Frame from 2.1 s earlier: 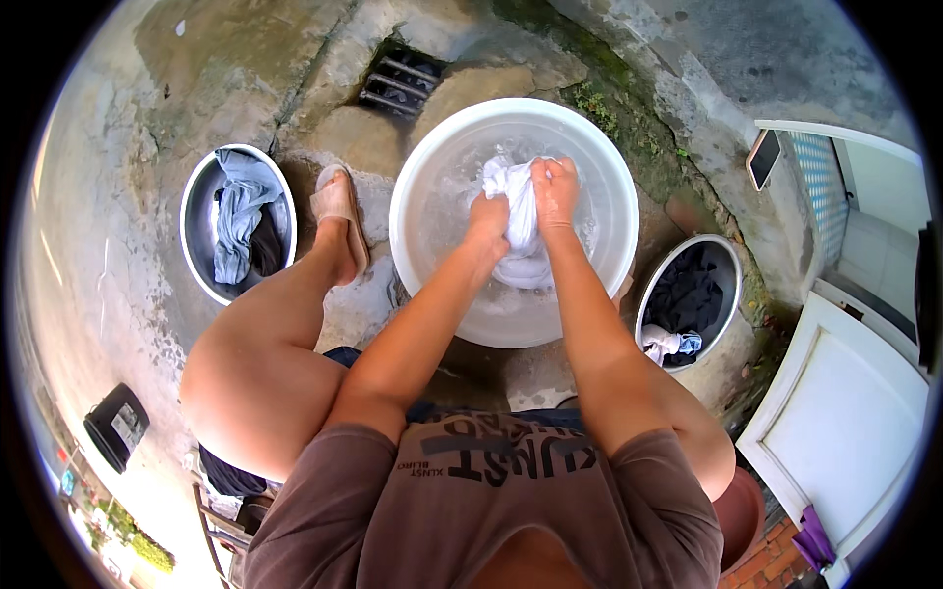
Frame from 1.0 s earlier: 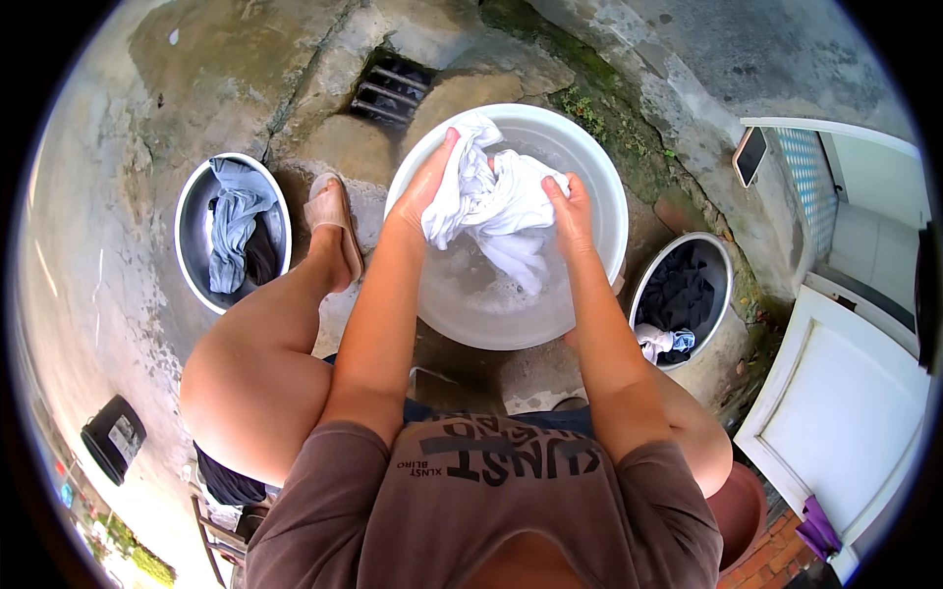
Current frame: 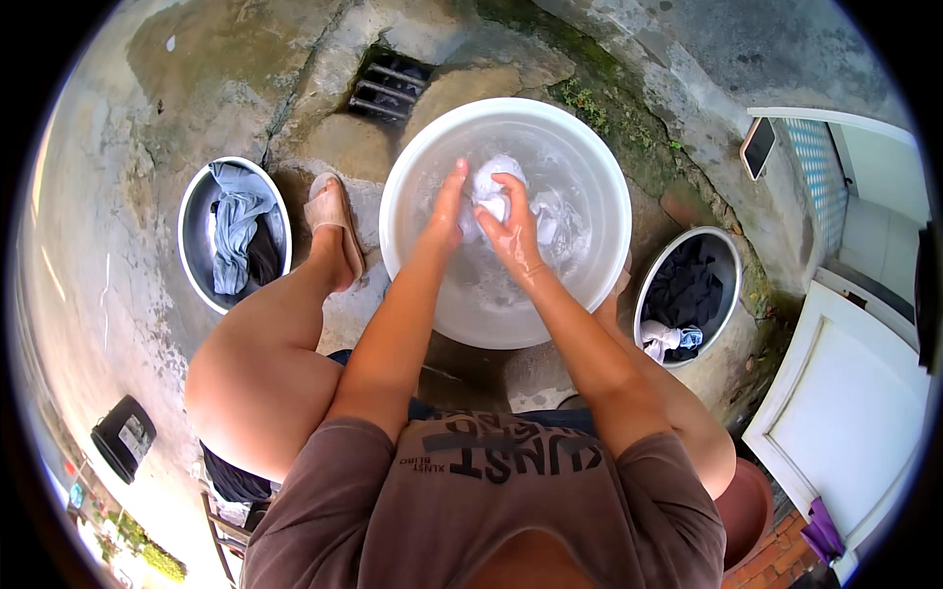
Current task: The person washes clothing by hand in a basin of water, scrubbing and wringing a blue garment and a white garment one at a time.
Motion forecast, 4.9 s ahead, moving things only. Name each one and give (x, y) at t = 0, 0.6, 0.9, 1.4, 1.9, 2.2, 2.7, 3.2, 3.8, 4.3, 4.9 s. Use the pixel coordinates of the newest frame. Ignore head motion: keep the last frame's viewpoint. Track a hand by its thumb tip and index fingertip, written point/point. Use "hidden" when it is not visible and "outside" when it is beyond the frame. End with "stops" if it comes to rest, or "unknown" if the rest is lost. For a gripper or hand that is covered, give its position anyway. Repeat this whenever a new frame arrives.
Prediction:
white garment: (504, 199) (528, 215) (495, 192) (486, 198) (520, 211) (509, 226) (507, 230) (508, 229) (653, 233) (735, 203) (506, 190)
left hand: (462, 160)/(474, 162) (497, 156)/(495, 166) (486, 213)/(487, 192) (463, 233)/(463, 224) (473, 218)/(469, 212) (467, 255)/(458, 246) (444, 235)/(423, 228) (438, 249)/(453, 217) unknown
right hand: (480, 204)/(494, 184) (574, 176)/(579, 176) (522, 208)/(524, 190) (531, 209)/(531, 202) (613, 204)/(608, 201) (574, 249)/(579, 241) (556, 291)/(573, 286) (560, 274)/(563, 261) (823, 198)/(827, 181) (856, 232)/(868, 201) (536, 230)/(542, 194)

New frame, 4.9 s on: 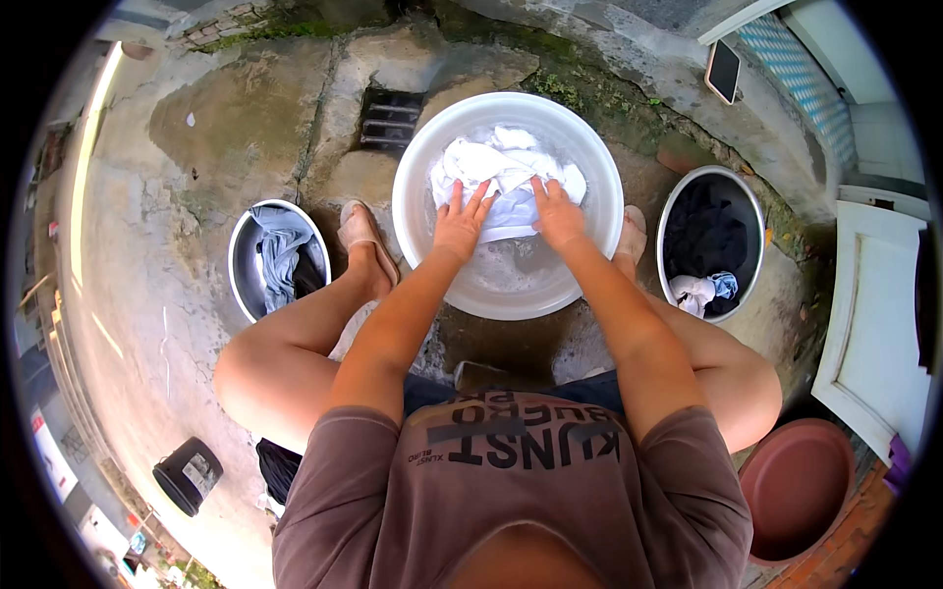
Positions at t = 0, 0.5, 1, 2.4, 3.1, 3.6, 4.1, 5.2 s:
white garment: (505, 180) (509, 188) (547, 183) (485, 167) (521, 198) (497, 182) (505, 205) (534, 250)
left hand: (470, 217)/(491, 190) (460, 253)/(472, 245) (418, 82)/(469, 74) (457, 119)/(477, 117) (496, 251)/(505, 243) (480, 181)/(503, 209) (494, 185)/(507, 174) (509, 202)/(532, 197)
right hand: (542, 210)/(538, 175) (546, 259)/(540, 249) (685, 153)/(663, 66) (501, 186)/(521, 161) (541, 213)/(550, 185) (532, 190)/(503, 157) (537, 244)/(530, 181) (589, 203)/(527, 216)

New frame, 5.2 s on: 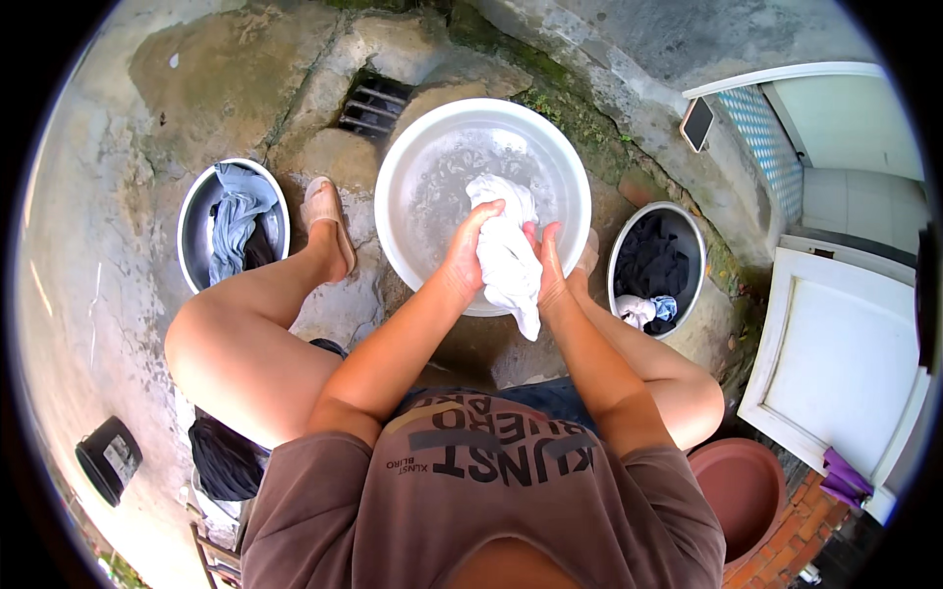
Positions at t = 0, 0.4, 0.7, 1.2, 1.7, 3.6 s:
white garment: (507, 250) (502, 243) (477, 246) (497, 256) (478, 260) hidden
left hand: (499, 200)/(515, 200) (521, 224)/(524, 224) (509, 230)/(479, 197) (478, 197)/(554, 215) (517, 199)/(522, 213) (648, 290)/(664, 282)
right hand: (561, 214)/(498, 220) (516, 171)/(514, 154) (475, 191)/(499, 156) (592, 171)/(546, 117) (508, 131)/(499, 126) (711, 338)/(715, 333)

